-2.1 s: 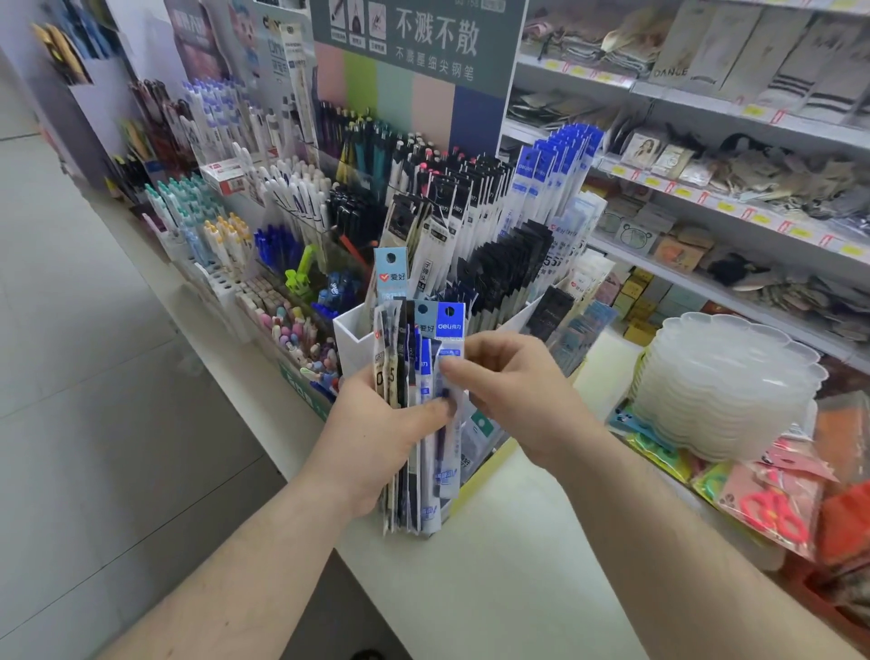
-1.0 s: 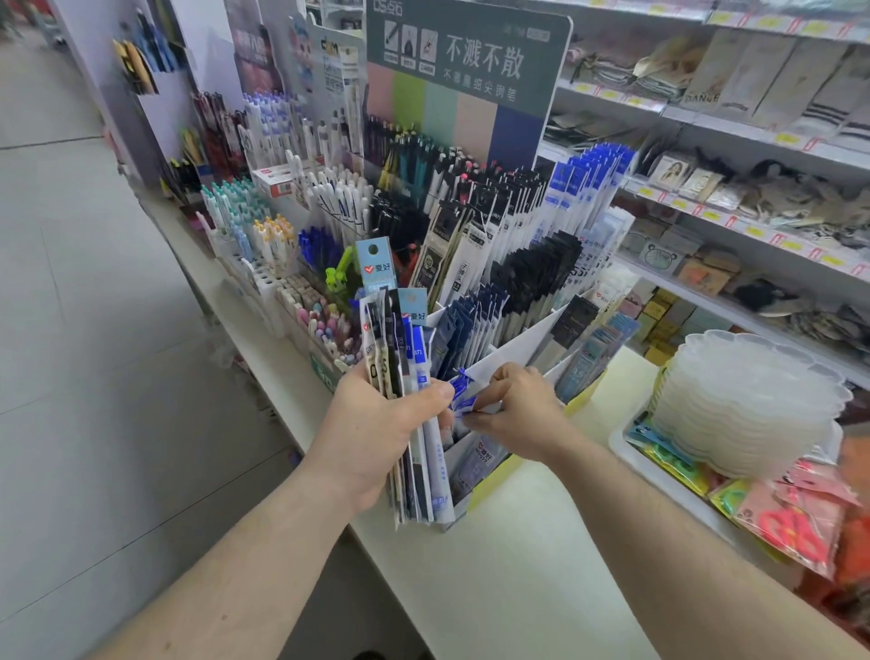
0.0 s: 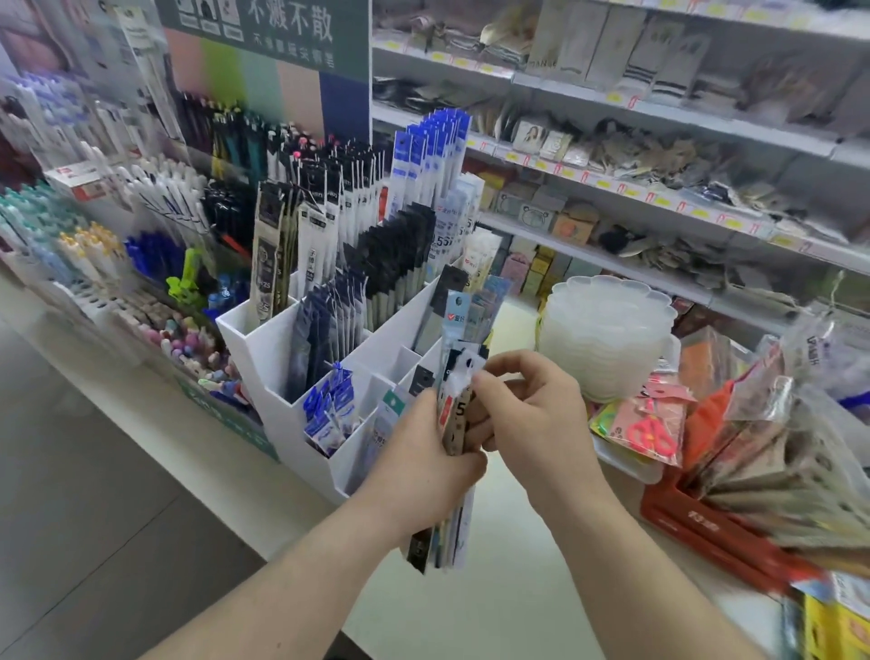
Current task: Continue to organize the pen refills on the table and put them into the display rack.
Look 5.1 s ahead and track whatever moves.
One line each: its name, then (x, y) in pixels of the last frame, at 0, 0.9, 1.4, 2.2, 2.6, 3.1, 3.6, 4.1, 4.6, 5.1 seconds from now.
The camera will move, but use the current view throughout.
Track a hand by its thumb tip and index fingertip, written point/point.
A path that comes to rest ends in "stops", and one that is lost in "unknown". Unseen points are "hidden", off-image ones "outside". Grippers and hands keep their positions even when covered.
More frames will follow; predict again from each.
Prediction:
bundle of packaged pen refills: (446, 456) (446, 453) (464, 422) (496, 395) (469, 401) (433, 387) (407, 366) (411, 378) (440, 390) (448, 390)
cream 0.5 refill packet: (459, 422) (555, 372) (525, 451) (580, 407) (550, 385) (495, 357) (504, 272) (474, 269) (476, 255) (476, 255)
cream 0.5 refill packet: hidden hidden hidden (552, 370) (524, 358) (488, 346) (499, 267) (470, 264) (474, 253) (474, 253)
left hand: (476, 454)/(469, 415) (471, 457)/(473, 429) (471, 428)/(472, 401) (547, 437)/(530, 383) (510, 397)/(505, 374) (481, 389)/(467, 362) (440, 359)/(432, 341) (456, 363)/(443, 349) (456, 365)/(466, 345) (485, 378)/(490, 349)
right hand: (476, 374)/(475, 378) (631, 320)/(620, 330) (468, 383)/(482, 396) (569, 318)/(579, 332) (589, 291)/(549, 323) (485, 320)/(480, 327) (496, 259)/(500, 275) (468, 283)/(474, 278) (443, 411)/(462, 406) (458, 393)/(468, 405)

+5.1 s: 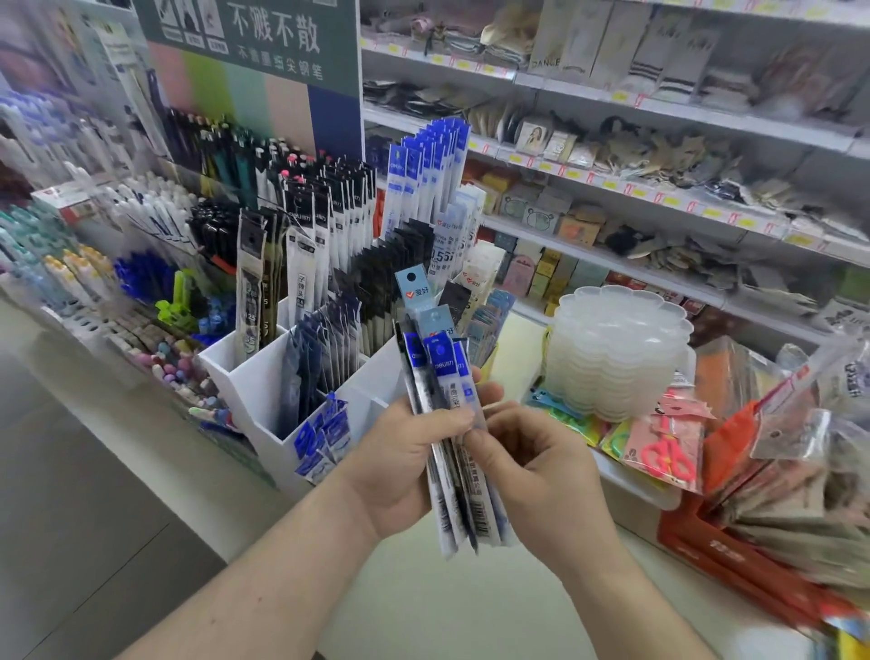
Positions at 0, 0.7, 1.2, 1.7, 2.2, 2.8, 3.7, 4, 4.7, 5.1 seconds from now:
bundle of packaged pen refills: (449, 429) (448, 431) (416, 418) (229, 422) (245, 438) (307, 437) (292, 425) (314, 435) (235, 421) (203, 430)
blue-topped white refill packet: (465, 429) (480, 444) (515, 424) (435, 366) (369, 389) (375, 394) stops
blue-topped clear refill packet: hidden (460, 401) (442, 415) (261, 412) (275, 430) (340, 420) (381, 388) stops
navy-topped refill packet: hidden hidden hidden hidden hidden hidden (315, 414) (342, 419) (394, 370) (360, 346)
light blue 0.5 refill packet: hidden hidden hidden hidden hidden hidden hidden hidden (244, 371) (209, 379)
light blue 0.5 refill packet: hidden hidden hidden hidden hidden hidden hidden hidden (190, 332) (148, 342)
black refill packet: hidden (443, 429) (418, 418) (234, 418) (250, 437) (318, 431) (299, 424) (319, 434) (241, 417) (207, 424)
left hand: (488, 417)/(494, 382) (480, 427)/(515, 391) (438, 414)/(439, 384) (259, 408)/(253, 377) (273, 428)/(267, 400) (338, 425)/(335, 392) (318, 416)/(325, 385) (341, 422)/(351, 393) (261, 401)/(264, 377) (227, 403)/(227, 377)
right hand: (460, 432)/(470, 445) (465, 434)/(467, 434) (514, 414)/(499, 395) (419, 377)/(426, 368) (366, 400)/(376, 397) (362, 380)/(371, 380) (366, 393)/(375, 394) (371, 355)/(374, 365) (400, 314)/(403, 312) (386, 306)/(369, 268)

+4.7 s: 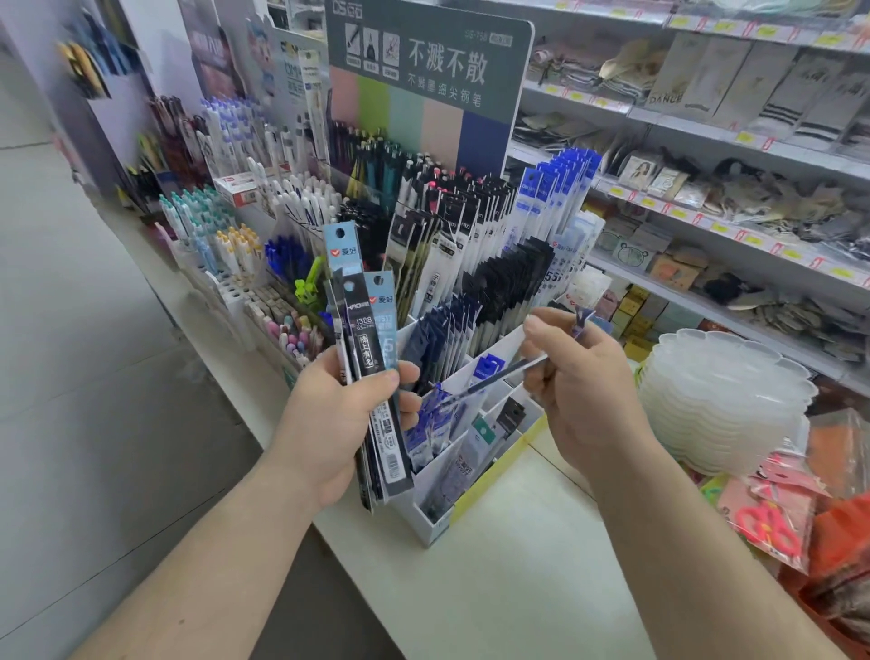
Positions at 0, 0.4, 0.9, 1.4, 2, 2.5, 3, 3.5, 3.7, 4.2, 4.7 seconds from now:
bundle of packaged pen refills: (371, 388) (345, 390) (353, 387) (373, 389) (458, 431) (504, 440) (541, 471) (498, 403) (487, 390) (490, 389) (522, 434)
navy-topped refill packet: (510, 370) (479, 343) (503, 329) (453, 338) hidden hidden hidden hidden hidden hidden hidden
light blue 0.5 refill packet: (385, 347) (352, 348) (365, 348) (386, 353) (501, 402) (613, 422) (618, 417) (611, 381) (598, 365) (553, 374) (607, 336)
light blue 0.5 refill packet: (351, 306) (314, 308) (329, 309) (352, 307) (501, 346) (578, 367) (611, 413) (607, 380) (594, 365) (551, 371) (605, 334)
black refill packet: (377, 385) (349, 385) (360, 384) (379, 386) (468, 428) (516, 442) (548, 479) (507, 412) (496, 397) (500, 386) (549, 438)
left hand: (393, 375)/(400, 355) (366, 371)/(370, 350) (379, 372)/(383, 346) (396, 375)/(404, 347) (486, 415)/(492, 390) (534, 446)/(539, 428) (574, 474)/(588, 457) (521, 402)/(531, 381) (513, 385)/(521, 364) (516, 384)/(525, 363) (550, 430)/(589, 414)
right hand: (524, 320)/(527, 318) (511, 311)/(499, 275) (512, 311)/(507, 284) (449, 337)/(460, 357) (488, 341)/(487, 384) (626, 341)/(596, 363) (644, 343)/(648, 360) (645, 345)/(637, 357) (626, 345)/(620, 361) (554, 363)/(549, 375) (533, 370)/(519, 398)

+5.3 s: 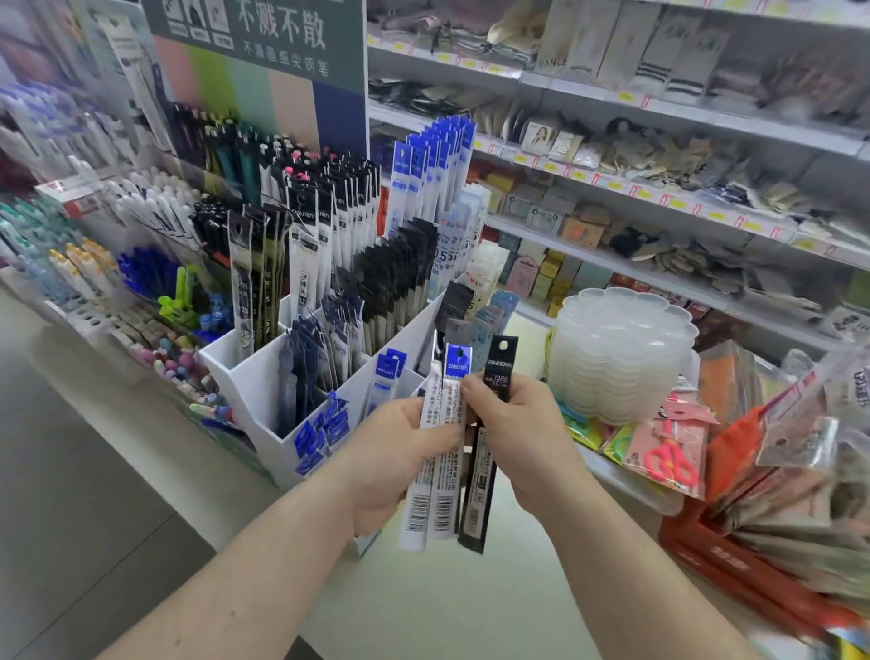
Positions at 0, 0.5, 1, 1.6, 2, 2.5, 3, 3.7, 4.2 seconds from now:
bundle of packaged pen refills: (426, 442) (411, 438) (279, 388) (326, 411) (393, 421) (386, 418) (254, 377) (311, 374) (331, 402)
blue-topped white refill packet: (449, 442) (455, 442) (394, 375) (354, 394) stops
black refill packet: (487, 444) (512, 432) (452, 336) (449, 395) (455, 404) (431, 402) (455, 283) (438, 326) (434, 293)
grey and black refill packet: hidden (438, 400) (280, 370) (329, 405) (401, 414) (402, 427) (448, 286) (433, 326) (427, 292)
left hand: (460, 432)/(479, 423) (462, 432)/(468, 421) (311, 360)/(322, 357) (354, 379)/(373, 381) (416, 401)/(433, 393) (420, 390)/(434, 397) (273, 330)/(298, 337) (331, 343)/(362, 359) (350, 355)/(376, 342)
right hand: (462, 376)/(443, 393) (451, 390)/(454, 400) (413, 336)/(428, 364) (451, 313)/(406, 335) (457, 350)/(425, 329) (423, 358)/(420, 369) (462, 263)/(462, 269) (424, 339)/(432, 348) (345, 314)/(336, 335)

